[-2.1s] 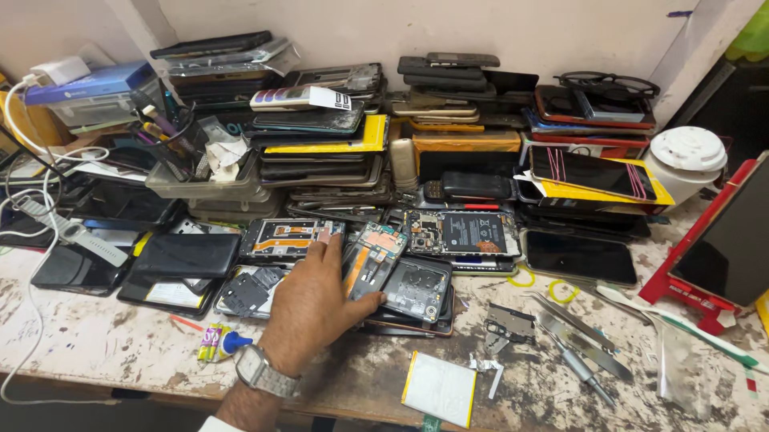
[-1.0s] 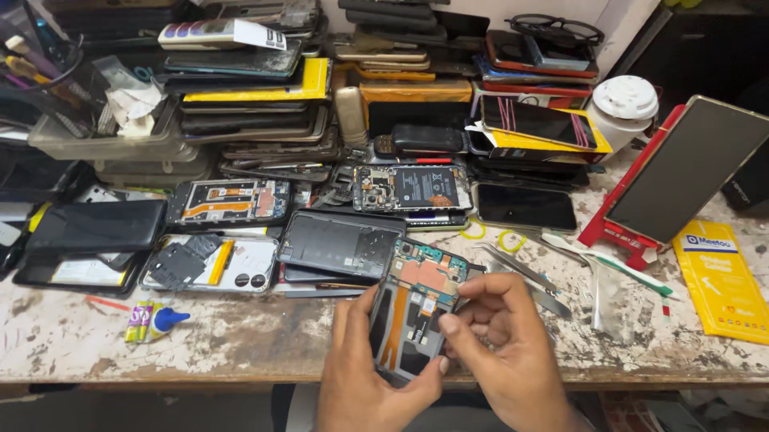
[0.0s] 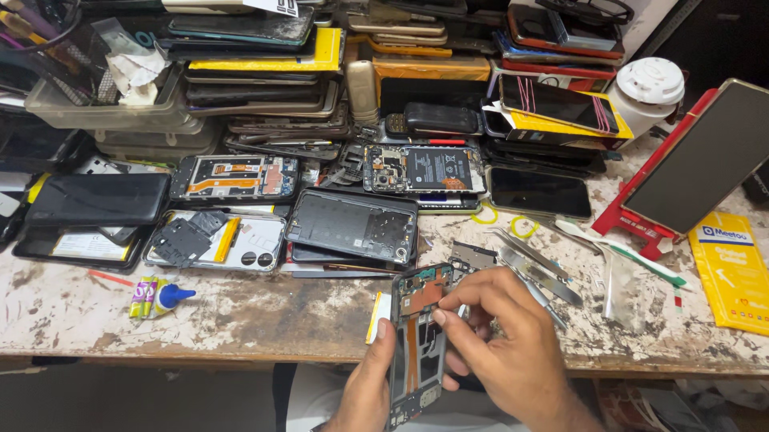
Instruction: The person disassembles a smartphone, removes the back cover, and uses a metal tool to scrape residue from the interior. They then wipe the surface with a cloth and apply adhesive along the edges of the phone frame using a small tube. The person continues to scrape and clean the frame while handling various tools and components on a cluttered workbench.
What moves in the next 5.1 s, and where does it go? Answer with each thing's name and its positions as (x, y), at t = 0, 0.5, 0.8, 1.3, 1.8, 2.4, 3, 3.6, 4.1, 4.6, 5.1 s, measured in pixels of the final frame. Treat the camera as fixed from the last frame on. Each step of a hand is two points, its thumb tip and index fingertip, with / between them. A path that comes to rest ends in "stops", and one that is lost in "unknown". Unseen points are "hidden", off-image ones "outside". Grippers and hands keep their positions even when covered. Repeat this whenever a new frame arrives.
smartphone frame with circuit board: (418, 342) (417, 343) (416, 344) (386, 328) (387, 333) (423, 312) (430, 307) (410, 308) (403, 327) (515, 304) (539, 303)
phone display panel with silver back: hidden hidden hidden hidden (368, 336) (381, 336) (368, 329) (350, 311) (353, 311) (371, 310) (325, 208)
left hand: (376, 321)/(441, 319) (378, 323)/(442, 324) (373, 318)/(441, 320) (343, 313)/(410, 285) (344, 332)/(393, 280) (337, 314)/(396, 289) (329, 312)/(384, 292) (395, 340)/(386, 301) (402, 343)/(395, 310) (386, 309)/(372, 269) (334, 212)/(289, 146)
right hand: (443, 319)/(449, 305) (446, 320)/(452, 310) (449, 334)/(461, 325) (396, 413)/(419, 338) (404, 420)/(408, 338) (448, 373)/(436, 317) (425, 393)/(453, 328) (421, 388)/(445, 311) (431, 417)/(437, 335) (506, 399)/(519, 319) (605, 365)/(529, 287)

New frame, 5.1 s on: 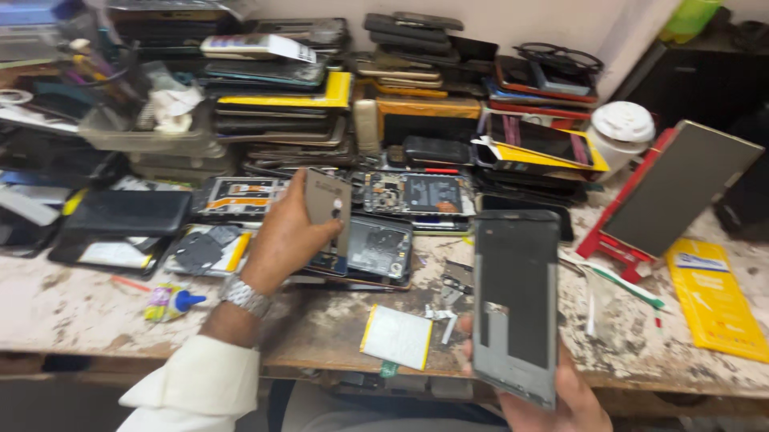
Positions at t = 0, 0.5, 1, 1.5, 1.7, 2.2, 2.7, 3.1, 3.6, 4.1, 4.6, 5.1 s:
smartphone frame with circuit board: (515, 306) (499, 304) (468, 329) (380, 360) (392, 371) (404, 384) (415, 405) (415, 403) (422, 409) (421, 404) (428, 417) (423, 412)
curved metal tweezers: (516, 270) (516, 270) (516, 270) (516, 270) (516, 270) (515, 252) (463, 340) (456, 333) (438, 335) (438, 337) (421, 341) (419, 337)
left hand: (336, 225)/(300, 167) (339, 231)/(308, 204) (335, 250)/(363, 223) (302, 309)/(371, 281) (322, 315)/(394, 293) (349, 316)/(418, 299) (376, 337)/(438, 330) (377, 334)/(440, 332) (386, 336)/(441, 341) (380, 332)/(448, 335) (389, 350)/(420, 346) (390, 342)/(429, 341)
right hand: (570, 357)/(508, 294) (561, 338)/(489, 302) (529, 358)/(455, 323) (494, 345)/(480, 338) (522, 273)/(525, 265) (518, 254)/(525, 249) (483, 355)/(477, 336) (476, 355)/(469, 333) (465, 359)/(456, 332) (463, 364)/(453, 335) (447, 366)/(436, 338) (446, 367)/(434, 334)

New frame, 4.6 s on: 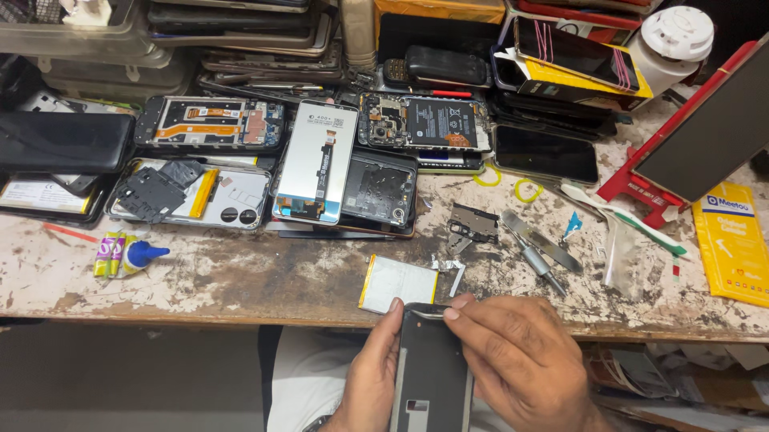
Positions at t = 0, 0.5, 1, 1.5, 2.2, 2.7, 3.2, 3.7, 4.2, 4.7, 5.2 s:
smartphone frame with circuit board: (433, 379) (430, 379) (428, 384) (424, 381) (427, 393) (432, 387) (423, 369) (368, 314) (278, 343) (279, 364) (293, 376)
curved metal tweezers: (437, 314) (436, 313) (442, 316) (439, 320) (509, 267) (561, 284) (540, 302) (491, 267) (499, 270) (507, 274) (507, 274)
thin black metal scraper: (340, 235) (340, 235) (340, 235) (340, 235) (340, 235) (340, 235) (340, 235) (340, 235) (340, 235) (327, 229) (322, 246)
left hand: (390, 311)/(422, 303) (393, 305)/(435, 302) (402, 296)/(470, 327) (399, 298)/(445, 320) (386, 309)/(467, 314) (402, 328)/(469, 325) (381, 339)/(447, 333) (319, 300)/(373, 280) (216, 318)/(291, 278) (202, 332)/(298, 293) (224, 341)/(325, 311)
right hand: (464, 339)/(456, 313) (464, 340)/(455, 308) (464, 341)/(455, 312) (467, 348)/(451, 313) (528, 294)/(523, 270) (549, 293)/(551, 263) (534, 309)/(533, 284) (492, 267)/(486, 247) (424, 280)/(410, 253) (352, 255)/(352, 231) (354, 263)/(346, 238)

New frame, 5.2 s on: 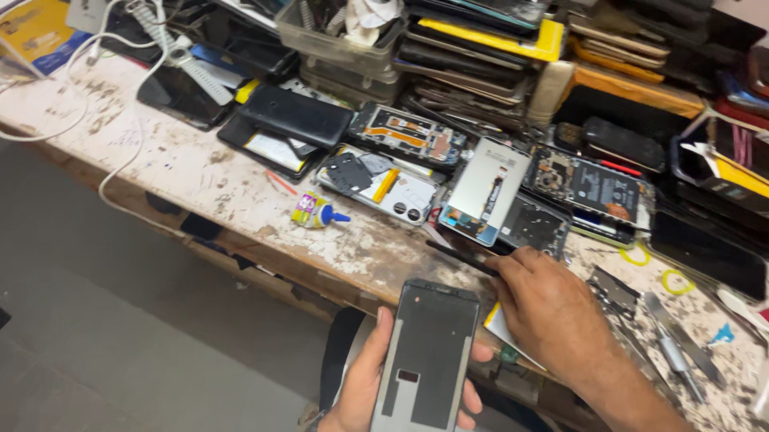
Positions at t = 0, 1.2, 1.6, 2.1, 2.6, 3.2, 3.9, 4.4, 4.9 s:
smartphone frame with circuit board: (425, 360) (472, 397) (470, 395) (470, 395) (471, 395) (470, 394) (492, 395) (524, 402) (526, 396)
thin black metal scraper: (471, 262) (560, 354) (557, 354) (558, 355) (560, 356) (559, 358) (599, 392) (659, 431) outside
left hand: (380, 307)/(466, 316) (455, 342)/(516, 378) (452, 341)/(512, 369) (453, 341)/(514, 379) (454, 341)/(513, 369) (453, 341)/(511, 373) (476, 338)/(540, 395) (509, 338)/(575, 408) (506, 327)/(564, 372)
right hand: (498, 286)/(495, 263) (514, 345)/(514, 334) (511, 345)/(513, 338) (514, 347)/(513, 338) (513, 346)/(514, 338) (512, 346)/(511, 338) (547, 367)/(554, 362) (588, 385)/(603, 384) (574, 389)/(587, 392)

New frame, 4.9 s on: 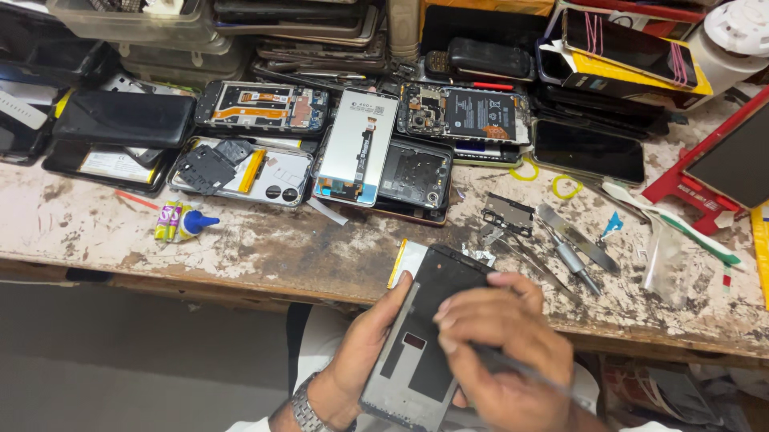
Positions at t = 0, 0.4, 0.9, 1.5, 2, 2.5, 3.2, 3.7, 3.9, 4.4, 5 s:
smartphone frame with circuit board: (428, 338) (428, 332) (429, 327) (430, 314) (431, 307) (431, 298) (427, 289) (390, 266) (409, 300) (420, 330) (394, 333)
thin black metal scraper: (499, 358) (496, 350) (477, 372) (471, 383) (490, 358) (481, 361) (472, 397) (544, 350) (555, 319) (531, 340) (508, 337)
left hand: (399, 277)/(459, 303) (399, 272)/(445, 286) (397, 268)/(441, 282) (397, 260)/(443, 268) (395, 251)/(444, 259) (394, 244)/(449, 250) (393, 234)/(458, 237) (329, 227)/(421, 223) (346, 259)/(441, 254) (355, 298)/(450, 280) (315, 297)/(425, 269)
right hand: (453, 322)/(459, 322) (444, 324)/(450, 326) (439, 335)/(444, 339) (430, 340)/(433, 347) (426, 341)/(431, 347) (416, 356)/(421, 362) (412, 383)/(418, 384) (497, 336)/(507, 332) (522, 311)/(538, 299) (494, 316)/(510, 307) (473, 317)/(483, 307)

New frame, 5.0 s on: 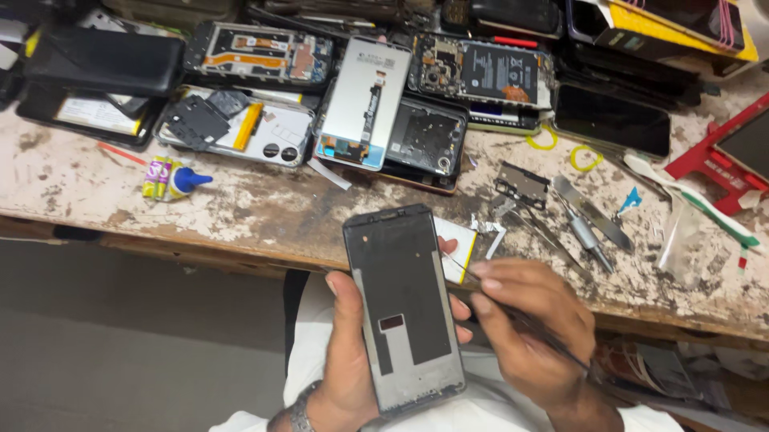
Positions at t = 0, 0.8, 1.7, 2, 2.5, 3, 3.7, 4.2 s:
smartphone frame with circuit board: (402, 310) (359, 290) (332, 282) stops
thin black metal scraper: (523, 318) (509, 295) (473, 329) (432, 296) (429, 287) (432, 286) (428, 282) (422, 280)
left hand: (320, 270)/(437, 243) (386, 294)/(373, 247) (359, 281)/(351, 257) (359, 281)/(351, 257) (358, 279)/(350, 253) (356, 276)/(344, 248) (356, 277)/(338, 247) (356, 278)/(337, 247)
right hand: (485, 296)/(498, 286) (468, 286)/(472, 265) (435, 307)/(435, 292) (432, 306)/(432, 293) (430, 304)/(427, 289) (441, 309)/(440, 292) (429, 304)/(431, 291) (432, 304)/(429, 285)

